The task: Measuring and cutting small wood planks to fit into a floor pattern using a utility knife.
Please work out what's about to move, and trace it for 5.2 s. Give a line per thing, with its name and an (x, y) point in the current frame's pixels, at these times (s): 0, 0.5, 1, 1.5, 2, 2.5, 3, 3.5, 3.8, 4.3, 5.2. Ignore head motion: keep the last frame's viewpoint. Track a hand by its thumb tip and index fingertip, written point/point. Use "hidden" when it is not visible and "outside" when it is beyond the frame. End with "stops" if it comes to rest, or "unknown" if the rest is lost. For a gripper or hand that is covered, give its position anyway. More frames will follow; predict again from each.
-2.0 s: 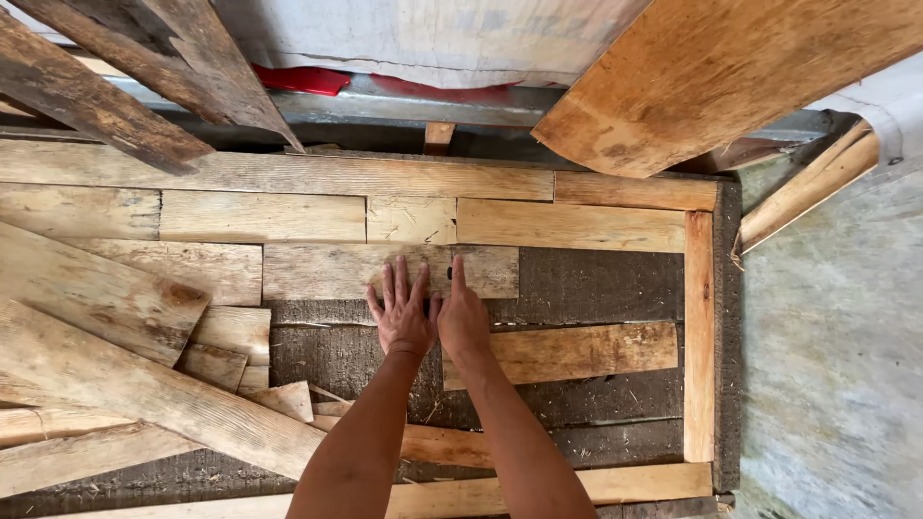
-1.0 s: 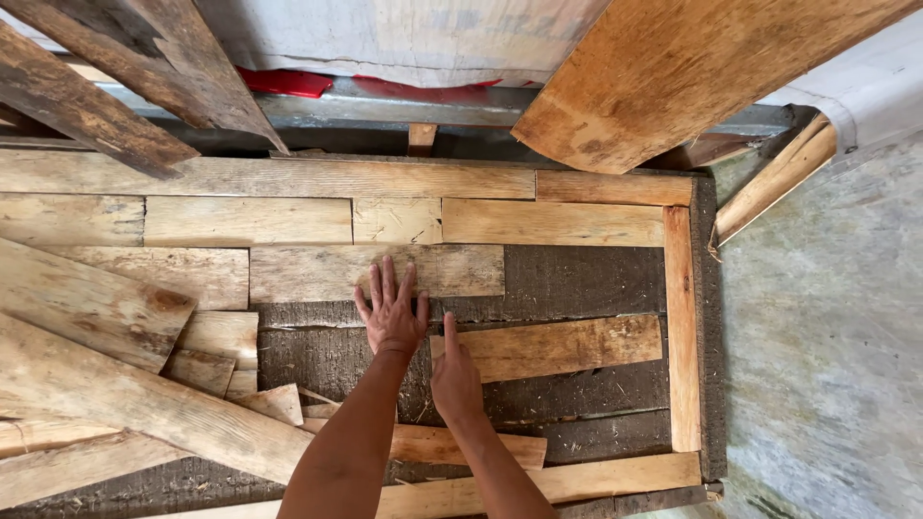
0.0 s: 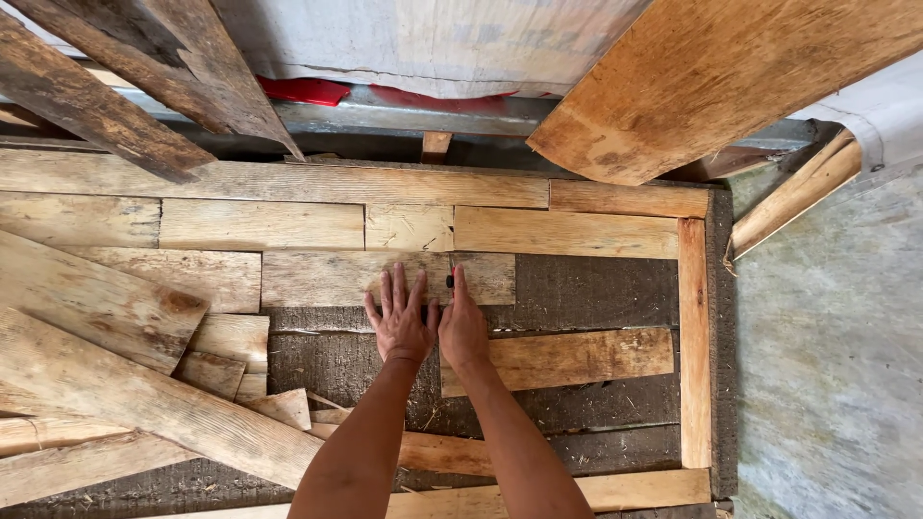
red utility knife: (451, 284) (451, 283) (483, 287) (514, 292) (531, 262) (518, 251) (486, 228) (458, 205) (462, 205) (460, 206) (498, 227)
small square wood offcut: (486, 278) (486, 278) (486, 278) (486, 278) (481, 275) (476, 272) (428, 241) (400, 222) (402, 222) (401, 222) (432, 236)
right hand: (449, 301)/(462, 265) (446, 301)/(460, 264) (445, 347)/(461, 303) (501, 300)/(507, 308) (510, 271)/(523, 272) (500, 263)/(509, 258) (465, 241)/(467, 238) (440, 221)/(444, 217) (443, 222)/(445, 218) (441, 221)/(444, 219) (472, 239)/(480, 232)

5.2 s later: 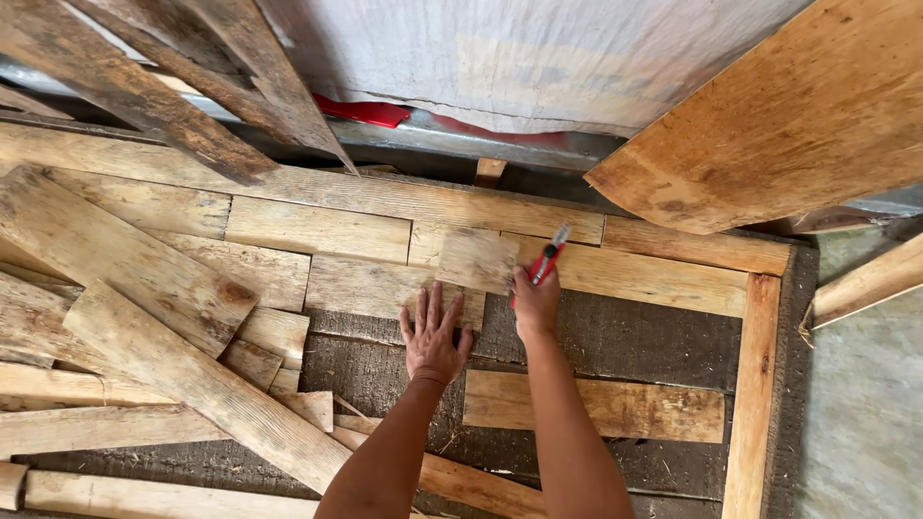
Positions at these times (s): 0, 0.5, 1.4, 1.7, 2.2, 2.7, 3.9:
red utility knife: (547, 259) (581, 355) (549, 431) (538, 434) (565, 416) (550, 397) (569, 315)
small square wood offcut: (477, 261) (505, 377) (478, 435) (481, 449) (478, 466) (494, 461) (494, 461)
orange-brown stained plank: (594, 407) (594, 407) (594, 407) (594, 407) (594, 407) (595, 405) (618, 322)
left hand: (467, 326)/(460, 291) (469, 322)/(460, 288) (455, 410)/(461, 409) (457, 422)/(460, 420) (463, 400)/(448, 381) (469, 390)/(457, 377) (485, 319)/(480, 304)
right hand: (517, 269)/(527, 262) (553, 365)/(561, 361) (520, 437)/(523, 440) (508, 446)/(516, 449) (551, 431)/(572, 435) (552, 435)/(566, 392) (571, 347)/(583, 310)

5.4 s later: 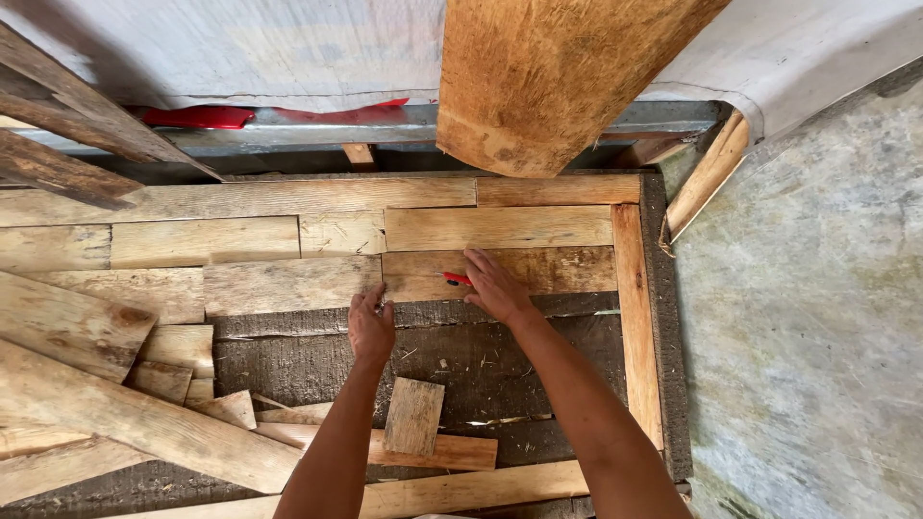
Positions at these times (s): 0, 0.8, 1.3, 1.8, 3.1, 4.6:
red utility knife: (459, 280) (477, 315) (462, 384) (465, 374) (295, 367) (271, 327)
left hand: (392, 306)/(386, 288) (372, 348)/(373, 336) (386, 392)/(383, 383) (339, 417)/(336, 407) (209, 409)/(215, 380) (212, 405)/(220, 377)
right hand: (468, 301)/(472, 272) (468, 327)/(483, 316) (455, 396)/(469, 385) (458, 387)/(473, 374) (279, 390)/(293, 383) (251, 351)/(266, 350)

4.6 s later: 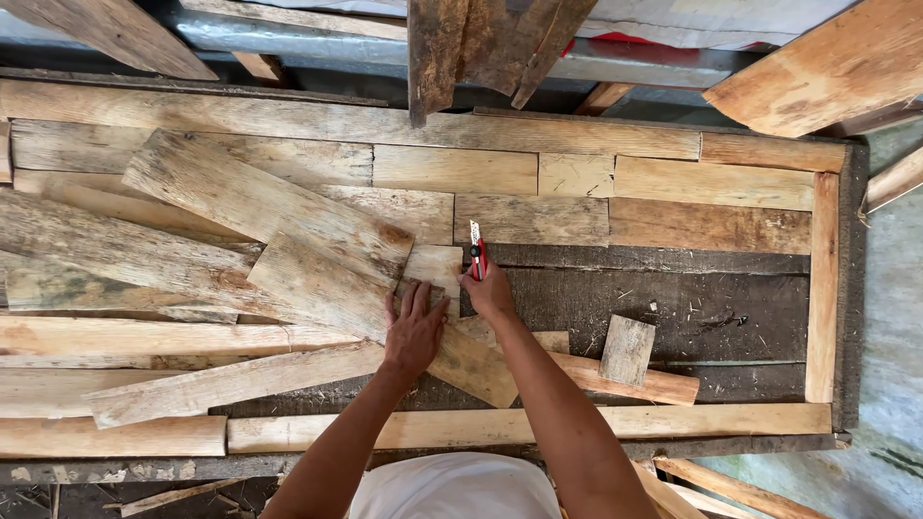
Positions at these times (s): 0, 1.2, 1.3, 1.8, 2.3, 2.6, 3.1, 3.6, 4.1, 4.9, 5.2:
red utility knife: (477, 255) (482, 255) (483, 254) (481, 258) (498, 255) (509, 267) (511, 281) (498, 292) (496, 295) (486, 284) (469, 278)
left hand: (441, 322)/(445, 296) (443, 318)/(443, 301) (443, 311)/(443, 295) (439, 307)/(441, 283) (443, 291)/(445, 258) (444, 291)/(447, 259) (441, 289)/(449, 260) (442, 289)/(448, 259) (442, 288)/(449, 259) (444, 289)/(443, 255) (443, 288)/(443, 254)
right hand: (458, 276)/(471, 277) (462, 275)/(473, 279) (462, 276)/(472, 279) (461, 278)/(473, 281) (477, 271)/(484, 273) (490, 282)/(496, 284) (498, 290)/(503, 295) (488, 304)/(490, 306) (487, 306)/(489, 310) (476, 295)/(484, 292) (463, 292)/(471, 288)

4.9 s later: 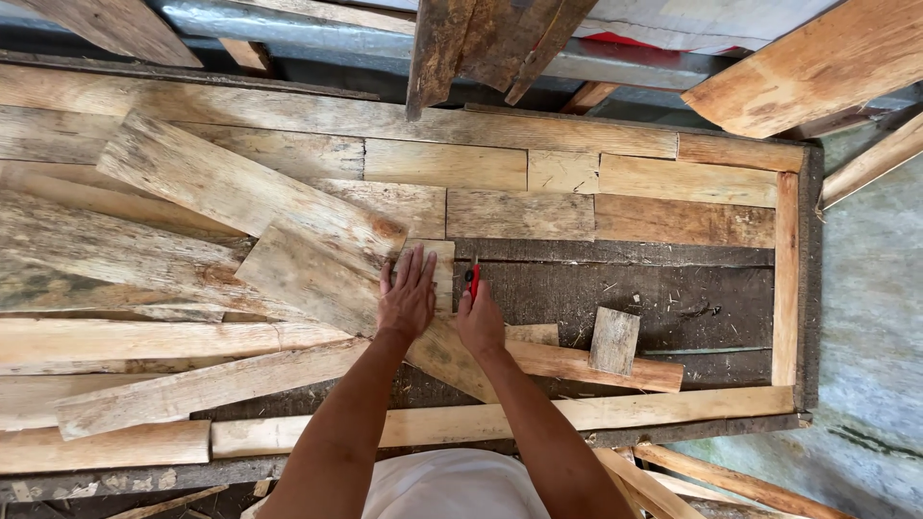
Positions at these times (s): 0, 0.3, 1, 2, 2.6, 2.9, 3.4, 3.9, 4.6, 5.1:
red utility knife: (473, 281) (456, 276) (453, 273) (440, 245) (451, 231) (581, 254) (657, 293) (667, 274) (656, 256) (659, 257)
wide pale plank with a brown knot: (251, 187) (251, 187) (251, 187) (253, 196) (282, 179) (447, 186) (547, 271) (581, 282) (572, 268) (570, 267)
left hand: (431, 287)/(430, 253) (430, 287)/(429, 252) (430, 286)/(429, 252) (404, 283)/(400, 261) (387, 285)/(384, 273) (395, 294)/(391, 276) (488, 318)/(475, 291) (523, 319)/(509, 288) (526, 313)/(510, 279) (528, 312)/(511, 278)
right hand: (463, 292)/(471, 290) (451, 290)/(458, 286) (448, 287)/(455, 280) (421, 253)/(427, 259) (428, 227)/(433, 229) (562, 248)/(567, 243) (636, 290)/(637, 287) (650, 276)/(651, 273) (642, 263)/(646, 258) (644, 264)/(647, 258)

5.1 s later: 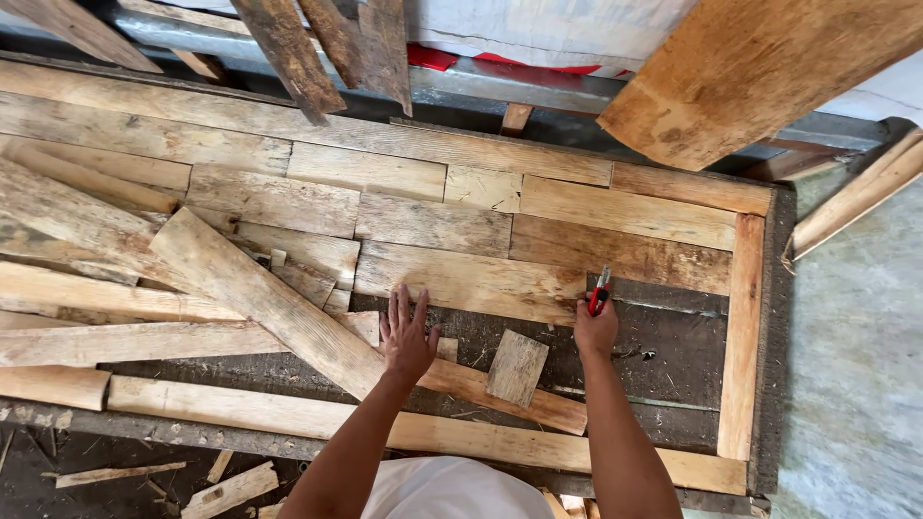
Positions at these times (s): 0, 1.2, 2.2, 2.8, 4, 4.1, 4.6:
red utility knife: (598, 294) (619, 329) (467, 331) (477, 316) (442, 304) (442, 297) (450, 294)
left hand: (437, 326)/(423, 288) (439, 331)/(426, 301) (364, 287)/(367, 257) (377, 297)/(378, 264) (367, 290)/(375, 267) (367, 289)/(375, 267) (408, 297)/(406, 291)
right hand: (581, 299)/(588, 294) (599, 327)/(607, 322) (457, 339)/(468, 329) (472, 328)/(487, 304) (433, 310)/(442, 309) (435, 304)/(445, 301) (441, 299)/(449, 294)

